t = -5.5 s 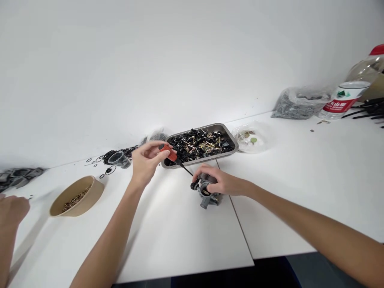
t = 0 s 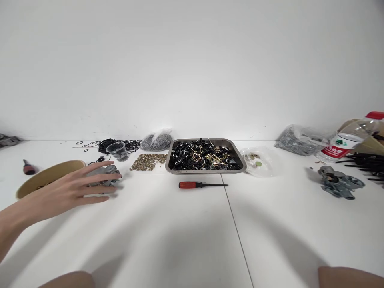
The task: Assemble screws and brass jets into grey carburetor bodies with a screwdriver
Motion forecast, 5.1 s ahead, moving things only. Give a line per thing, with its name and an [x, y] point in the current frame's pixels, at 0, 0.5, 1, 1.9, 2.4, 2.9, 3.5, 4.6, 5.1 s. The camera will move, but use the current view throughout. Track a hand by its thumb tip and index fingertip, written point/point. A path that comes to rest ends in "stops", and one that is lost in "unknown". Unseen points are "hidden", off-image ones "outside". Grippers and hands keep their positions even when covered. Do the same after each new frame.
grey carburetor body: [106, 178] [106, 178] [106, 178] [144, 177] [180, 190] [205, 209] [210, 211] stops

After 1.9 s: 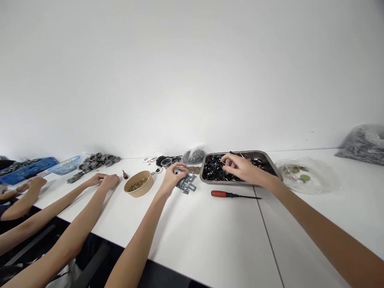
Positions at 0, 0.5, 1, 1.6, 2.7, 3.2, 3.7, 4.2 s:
grey carburetor body: [185, 182] [212, 195] [234, 214] [238, 215] stops
left hand: [187, 173]/[187, 168] [211, 178]/[215, 175] [205, 175]/[209, 175] [211, 180]/[213, 181] stops
right hand: [224, 167]/[221, 163] [212, 190]/[215, 183] [233, 222]/[237, 209] [244, 147]/[249, 151] [250, 154]/[248, 153] [253, 155]/[251, 154] [251, 160]/[249, 156] [252, 166]/[248, 157]

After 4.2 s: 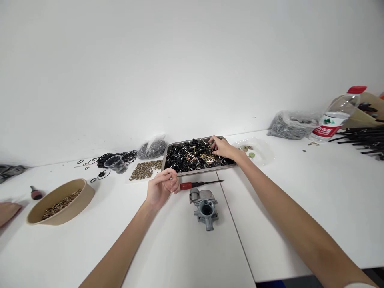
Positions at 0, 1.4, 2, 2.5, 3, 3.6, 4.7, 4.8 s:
grey carburetor body: [205, 208] [205, 208] [205, 208] [205, 208] [204, 209] [206, 206] [205, 196] [205, 195]
brass shaft with black lever: hidden hidden [197, 150] [177, 168] [181, 179] [184, 181] [188, 181] [189, 181]
left hand: [173, 176]/[175, 175] [171, 174]/[174, 174] [174, 174]/[173, 167] [178, 175]/[177, 166] [181, 178]/[178, 177] [183, 179]/[179, 178] [185, 180]/[182, 179] [186, 180]/[183, 179]
right hand: [213, 152]/[209, 144] [211, 157]/[209, 152] [195, 149]/[195, 149] [177, 166]/[177, 169] [193, 180]/[193, 188] [196, 187]/[193, 187] [204, 176]/[201, 174] [204, 176]/[202, 174]

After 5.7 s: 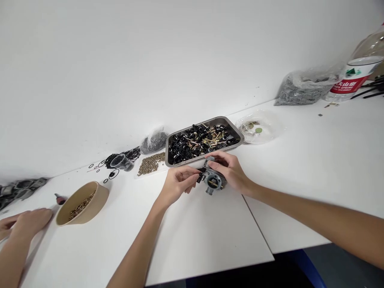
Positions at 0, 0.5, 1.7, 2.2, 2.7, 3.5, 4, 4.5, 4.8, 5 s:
red-handled screwdriver: [194, 174] [194, 174] [194, 174] [194, 174] [194, 174] [194, 174] [195, 175] [131, 158] [124, 171] [126, 170]
grey carburetor body: [212, 178] [213, 179] [213, 181] [214, 181] [216, 188] [220, 193] stops
brass shaft with black lever: [200, 176] [201, 177] [200, 179] [200, 180] [204, 189] [209, 198] stops
left hand: [200, 174]/[200, 175] [201, 176]/[202, 175] [197, 178]/[197, 175] [196, 180]/[196, 178] [202, 191]/[198, 188] [197, 180]/[192, 187] [192, 176]/[191, 175] [130, 155]/[134, 157] [119, 168]/[120, 170] [123, 166]/[124, 167]
right hand: [208, 162]/[206, 159] [207, 163]/[205, 160] [206, 164]/[204, 164] [206, 164]/[204, 165] [203, 172]/[199, 173] [202, 179]/[199, 181] [202, 179]/[199, 181] [238, 113]/[235, 121] [262, 134]/[251, 131] [267, 135]/[252, 132]

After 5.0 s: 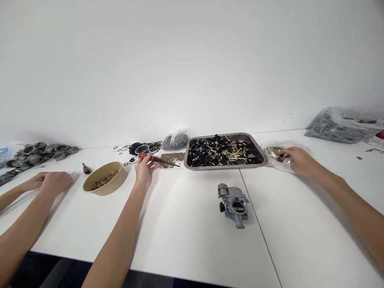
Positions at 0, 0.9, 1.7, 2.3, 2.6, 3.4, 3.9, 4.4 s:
red-handled screwdriver: [154, 158] [153, 157] [157, 159] [159, 159] [159, 159] [159, 159] [159, 158] [180, 160]
round brass disc: hidden [271, 149] [243, 184] [242, 202] stops
small brass screw: [179, 166] [178, 164] [181, 167] [182, 167] [182, 167] [183, 167] [183, 166] [209, 175]
left hand: [152, 154]/[151, 155] [148, 153]/[149, 153] [152, 155]/[153, 156] [154, 155]/[155, 156] [153, 156]/[155, 155] [154, 156]/[155, 155] [153, 155]/[154, 154] [170, 155]/[176, 153]
right hand: [293, 162]/[277, 156] [274, 151]/[275, 147] [245, 182]/[236, 181] [244, 200]/[237, 198] [242, 201]/[236, 200] [241, 203]/[233, 201] [241, 202]/[232, 199] [232, 188]/[229, 182]

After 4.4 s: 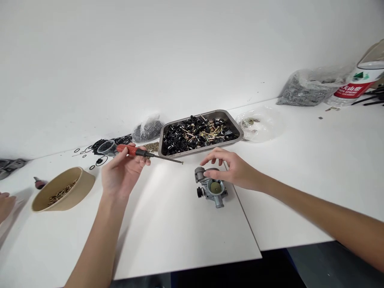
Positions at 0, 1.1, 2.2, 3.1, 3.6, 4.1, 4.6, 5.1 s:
red-handled screwdriver: [141, 153] [162, 158] [163, 158] [163, 159] [170, 146] [197, 137] [182, 128] [169, 135]
small brass screw: [182, 163] [204, 171] [207, 173] [206, 173] [207, 174] [206, 177] [205, 180] [184, 184]
left hand: [128, 149]/[135, 146] [149, 153]/[156, 151] [150, 155]/[156, 151] [150, 155]/[155, 151] [165, 141]/[166, 134] [206, 149]/[211, 139] [189, 129]/[203, 126] [138, 117]/[198, 132]
right hand: [204, 173]/[202, 166] [203, 177]/[202, 175] [203, 179]/[210, 178] [204, 179]/[212, 179] [205, 177]/[213, 179] [206, 174]/[213, 172] [208, 187]/[209, 180] [209, 204]/[193, 191]

